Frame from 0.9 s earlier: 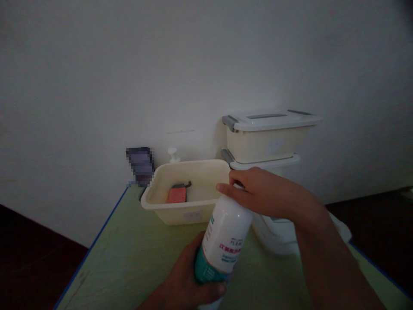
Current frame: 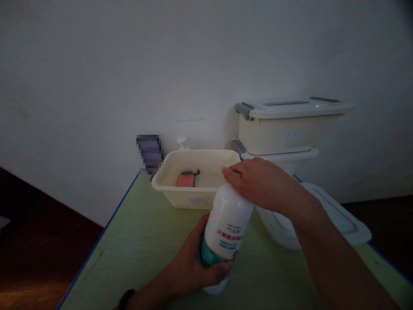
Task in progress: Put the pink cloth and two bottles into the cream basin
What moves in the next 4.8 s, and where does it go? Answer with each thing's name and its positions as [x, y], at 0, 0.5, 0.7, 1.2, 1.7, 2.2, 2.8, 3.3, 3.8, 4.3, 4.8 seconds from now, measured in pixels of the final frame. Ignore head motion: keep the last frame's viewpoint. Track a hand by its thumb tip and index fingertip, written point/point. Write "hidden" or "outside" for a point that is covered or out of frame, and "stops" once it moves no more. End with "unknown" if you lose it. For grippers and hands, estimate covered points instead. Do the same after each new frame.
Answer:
white disinfectant bottle with teal label: [225, 232] [223, 234] [222, 232] [220, 235] [218, 233] [206, 240] [211, 231] [211, 232] stops
left hand: [231, 271]/[222, 221] [228, 281]/[228, 230] [225, 279]/[227, 236] [221, 278]/[227, 242] [216, 281]/[226, 241] [188, 255]/[223, 253] [203, 265]/[226, 242] [198, 249]/[230, 246] [195, 237]/[231, 241] [193, 226]/[232, 230] [194, 225]/[230, 234]
right hand: [224, 171]/[233, 185] [221, 176]/[238, 196] [222, 176]/[239, 196] [222, 177]/[237, 196] [220, 177]/[234, 197] [209, 173]/[224, 187] [208, 165]/[214, 180] [206, 161]/[213, 177] [207, 164]/[205, 167] [205, 167]/[202, 169] [205, 167]/[201, 169]

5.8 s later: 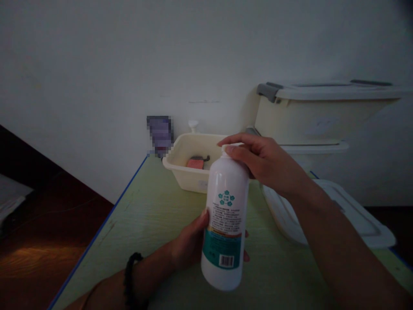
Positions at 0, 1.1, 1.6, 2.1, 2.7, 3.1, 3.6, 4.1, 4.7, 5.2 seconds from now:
white disinfectant bottle with teal label: [226, 218] [225, 217] [223, 217] [288, 151] [337, 155] [335, 164] [352, 166] [338, 170] [332, 171] [310, 175]
left hand: [206, 209]/[241, 219] [208, 211]/[239, 219] [200, 216]/[236, 225] [280, 183]/[281, 140] [308, 269]/[294, 109] [291, 258]/[294, 120] [291, 276]/[324, 118] [288, 263]/[373, 116] [295, 268]/[348, 114] [293, 244]/[302, 114]
right hand: [223, 148]/[217, 150] [223, 153]/[217, 151] [227, 148]/[219, 147] [387, 32]/[340, 44] outside/[393, 44] outside/[378, 39] outside outside/[389, 34] [403, 65]/[368, 45] [367, 69]/[341, 67]

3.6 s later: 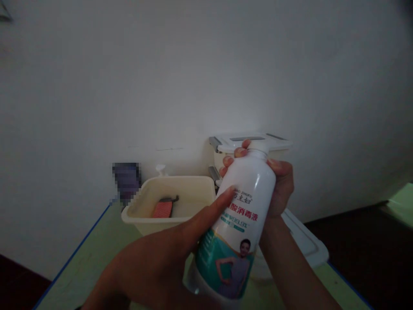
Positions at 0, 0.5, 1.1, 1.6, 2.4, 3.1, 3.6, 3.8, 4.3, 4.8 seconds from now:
white disinfectant bottle with teal label: [235, 226] [233, 227] [231, 228] [223, 230] [217, 220] [202, 201] [195, 209] [194, 235] [199, 231] [202, 237]
left hand: outside/[222, 190] outside/[236, 195] outside/[229, 191] [220, 297]/[216, 183] unknown
right hand: [272, 164]/[258, 137] [259, 157]/[245, 143] [254, 158]/[240, 145] [242, 157]/[234, 152] [241, 151]/[232, 138] [216, 165]/[209, 148] [211, 171]/[207, 145] [210, 176]/[213, 141] [199, 176]/[205, 149] [218, 160]/[204, 152]

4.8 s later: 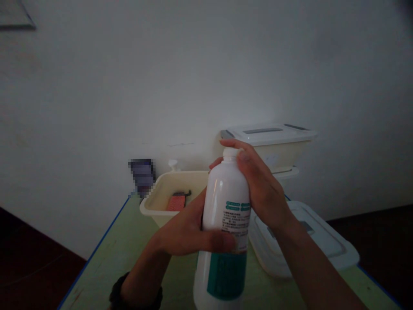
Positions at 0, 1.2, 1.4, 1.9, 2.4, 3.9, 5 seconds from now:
left hand: [240, 249]/[238, 189] [239, 247]/[237, 199] [231, 220]/[237, 196] [221, 197]/[237, 188] stops

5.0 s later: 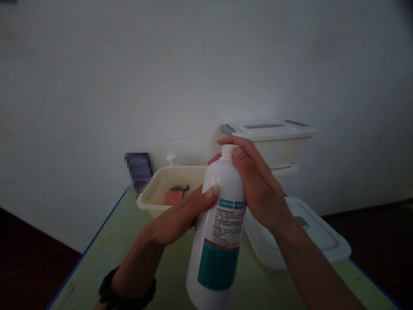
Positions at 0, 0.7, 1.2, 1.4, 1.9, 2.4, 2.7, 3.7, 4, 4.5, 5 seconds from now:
left hand: [216, 189]/[236, 185] [217, 187]/[238, 186] [216, 188]/[238, 187] [216, 188]/[236, 187] [216, 189]/[236, 189] [216, 190]/[236, 191] [216, 190]/[236, 192] [217, 189]/[237, 192] [217, 190]/[236, 194] [217, 189]/[236, 192] [217, 190]/[236, 191]

